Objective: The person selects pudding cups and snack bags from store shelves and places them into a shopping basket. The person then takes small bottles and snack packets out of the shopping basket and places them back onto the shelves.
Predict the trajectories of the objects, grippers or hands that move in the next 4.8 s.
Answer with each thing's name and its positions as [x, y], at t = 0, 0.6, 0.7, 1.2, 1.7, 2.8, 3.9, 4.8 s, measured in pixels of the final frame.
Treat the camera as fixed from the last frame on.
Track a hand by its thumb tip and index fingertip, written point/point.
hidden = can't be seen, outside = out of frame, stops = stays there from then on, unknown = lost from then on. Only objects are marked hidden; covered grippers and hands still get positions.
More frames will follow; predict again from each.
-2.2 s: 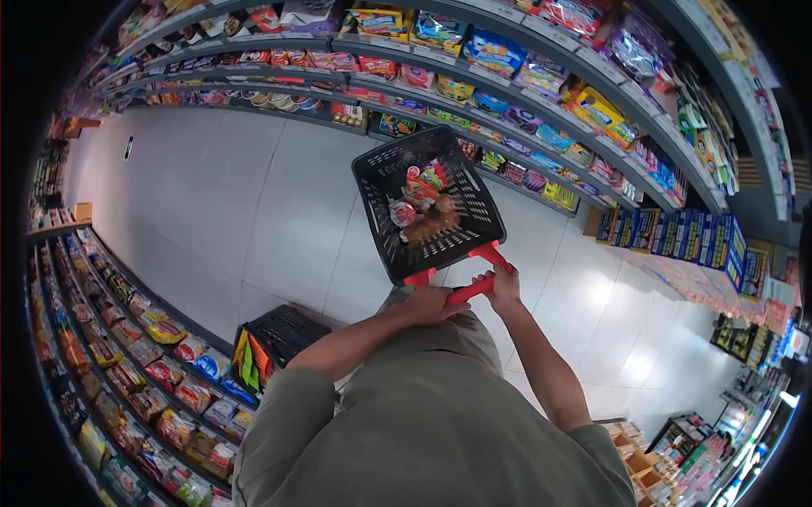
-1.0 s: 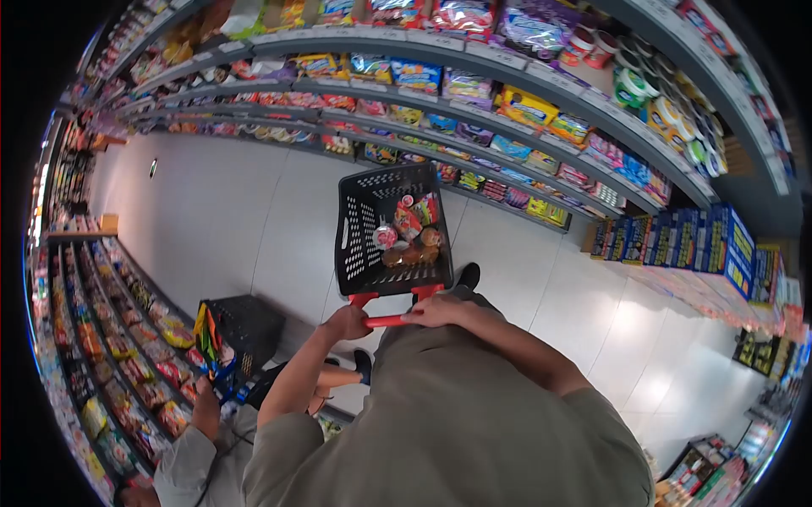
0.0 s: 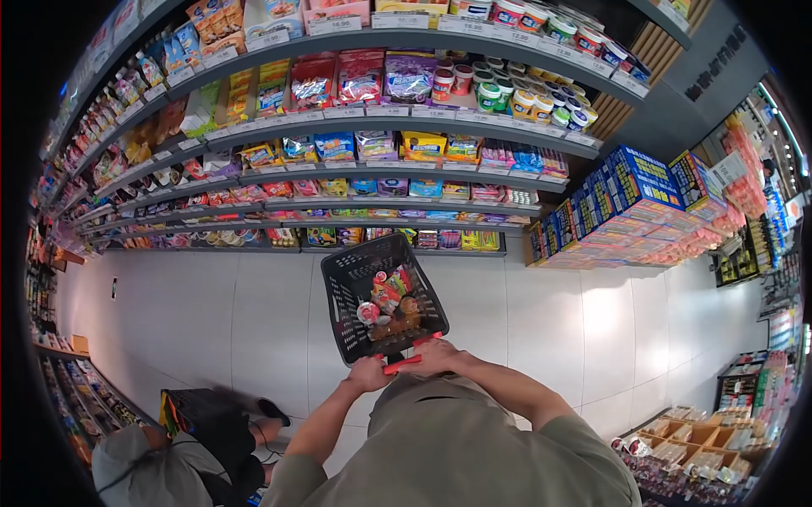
black shopping basket with red handle: [384, 300] [501, 301] [517, 301] [540, 290] [489, 250] [475, 257] stops
small red and white gum bottle: [379, 280] [379, 280] [379, 280] [379, 280] [379, 280] [478, 280] [491, 269] [388, 221]
left hand: [393, 374]/[385, 373] [499, 377]/[484, 373] [511, 379]/[497, 370] [380, 359]/[372, 369] [339, 302]/[333, 311] [354, 294]/[348, 295] [480, 235]/[478, 242] [363, 207]/[383, 216]
right hand: [403, 372]/[421, 360] [510, 356]/[523, 358] [524, 357]/[535, 360] [557, 356]/[568, 364] [544, 343]/[556, 336] [480, 276]/[489, 275] [524, 245]/[514, 256] [391, 202]/[396, 194]

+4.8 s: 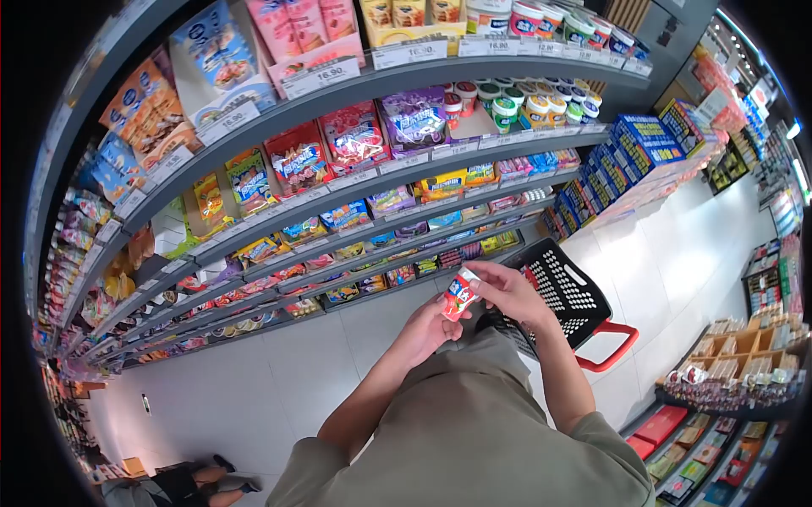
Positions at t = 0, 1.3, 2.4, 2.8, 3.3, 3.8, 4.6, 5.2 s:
black shopping basket with red handle: [556, 298] [556, 298] [556, 298] [581, 314] [579, 323] [497, 334] [469, 377] [465, 363]
small red and white gum bottle: [461, 294] [474, 112] stops
left hand: [442, 299]/[462, 297] [410, 355]/[409, 357] [375, 383]/[374, 387] [395, 373]/[393, 374] [379, 433]/[378, 436] [342, 400]/[341, 403] [320, 400]/[319, 402] [315, 393]/[314, 396]
right hand: [474, 286]/[468, 268] [475, 122]/[475, 99] [627, 361]/[639, 371] [623, 350]/[614, 348] [620, 351]/[603, 354] [585, 383]/[567, 387] [538, 430]/[519, 432] [535, 431]/[518, 431]

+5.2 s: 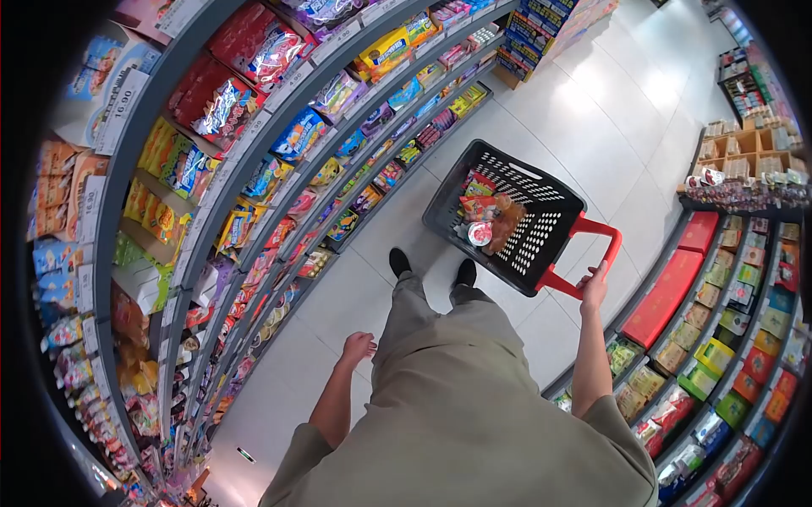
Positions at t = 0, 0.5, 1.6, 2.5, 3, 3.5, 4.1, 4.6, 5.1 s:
yellow candy packet: hidden hidden [475, 198] [473, 195] [474, 184] [434, 262] [437, 275] [311, 289] [140, 249]
left hand: [372, 335]/[373, 338] [337, 309]/[339, 313] [396, 283]/[399, 288] [397, 279]/[400, 283] [406, 209]/[404, 198] [409, 288]/[425, 274] [418, 315]/[428, 295] [350, 338]/[345, 329] [336, 387]/[342, 390]
right hand: [605, 262]/[588, 270] [600, 255]/[608, 260] [480, 208]/[481, 211] [481, 199]/[481, 202] [490, 187]/[490, 195] [465, 232]/[471, 243] [458, 248]/[466, 261] [326, 283]/[334, 286] [137, 245]/[147, 241]

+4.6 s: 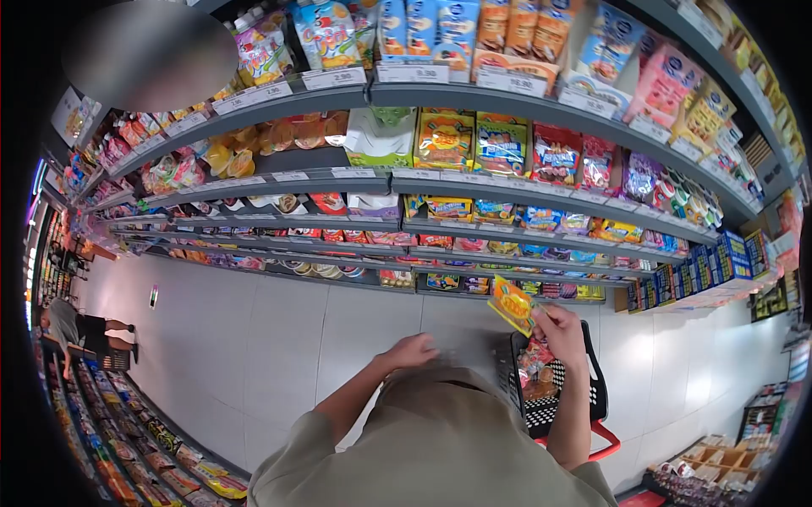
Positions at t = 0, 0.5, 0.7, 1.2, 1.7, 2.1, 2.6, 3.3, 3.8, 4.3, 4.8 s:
yellow candy packet: [514, 305] [454, 133] [446, 134] [443, 140] stops
green candy packet: [554, 342] [554, 342] [554, 342] [554, 342] [554, 342] [554, 342] [554, 342] [554, 342] [550, 343] [595, 340] [629, 313]
orange-red clear snack bag: [539, 352] [539, 352] [539, 352] [539, 352] [539, 352] [539, 352] [539, 352] [525, 365] [536, 356] stops
left hand: [436, 354]/[432, 345] [336, 368]/[337, 374] [345, 355]/[348, 360] [341, 354]/[344, 358] [362, 336]/[360, 339] [425, 324]/[422, 326] [457, 363]/[452, 363] [455, 350]/[452, 350] [456, 348]/[454, 348] [474, 350]/[468, 351] [589, 320]/[587, 314]
right hand: [537, 313]/[533, 319] [474, 135]/[470, 142] [462, 128]/[462, 137] [473, 138]/[479, 138] [508, 401]/[510, 401] [541, 396]/[537, 399] [548, 356]/[551, 354] [532, 363]/[531, 366] [541, 356]/[541, 360] [576, 356]/[577, 354] [615, 323]/[603, 315]

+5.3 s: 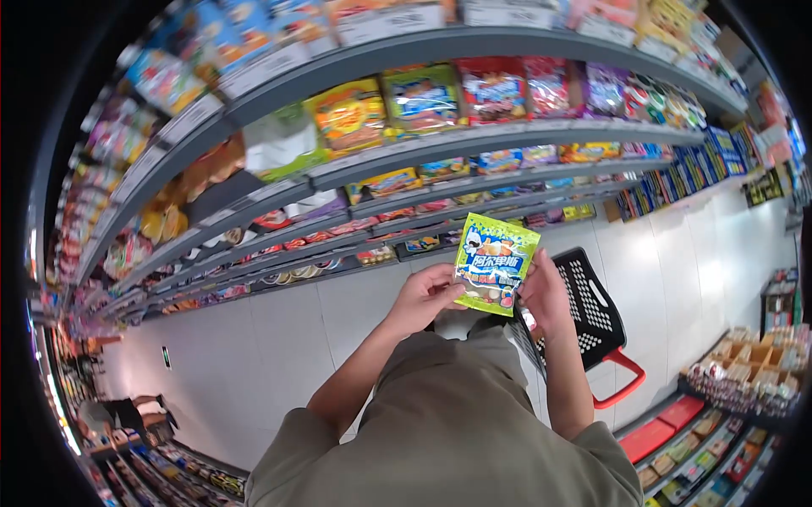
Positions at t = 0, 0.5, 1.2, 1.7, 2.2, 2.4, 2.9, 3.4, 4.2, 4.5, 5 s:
green candy packet: [494, 264] [431, 276] [444, 89] [438, 91] [439, 92] [440, 93] [425, 93] stops
left hand: [462, 289]/[469, 274] [394, 311]/[397, 293] [367, 368]/[367, 370] [358, 365]/[362, 368] [355, 361]/[359, 364] [357, 362]/[360, 365] [357, 362]/[361, 364] [364, 345]/[364, 348] [399, 365]/[396, 370] [398, 367]/[396, 373] [401, 354]/[401, 361]
right hand: [542, 253]/[518, 248] [447, 289]/[447, 299] [460, 90]/[456, 101] [445, 93]/[446, 95] [454, 81]/[471, 88] [449, 85]/[474, 87] [493, 125]/[493, 122] [515, 371]/[513, 373] [557, 300]/[557, 299] [548, 278]/[550, 275] [549, 274]/[548, 276]

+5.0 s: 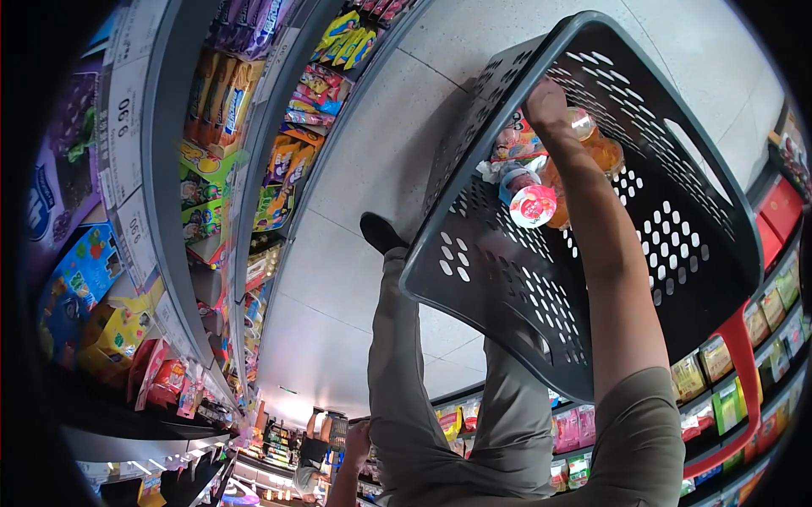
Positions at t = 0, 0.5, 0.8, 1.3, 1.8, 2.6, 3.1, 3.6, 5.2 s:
red candy packet: [534, 82] [538, 85] [540, 87] [663, 462] outside outside outside hidden hidden
left hand: [367, 425]/[376, 424] [368, 417]/[374, 415] [368, 418]/[374, 416] outside unknown
right hand: [525, 81]/[525, 82] [517, 75]/[522, 79] [533, 92]/[536, 98] unknown

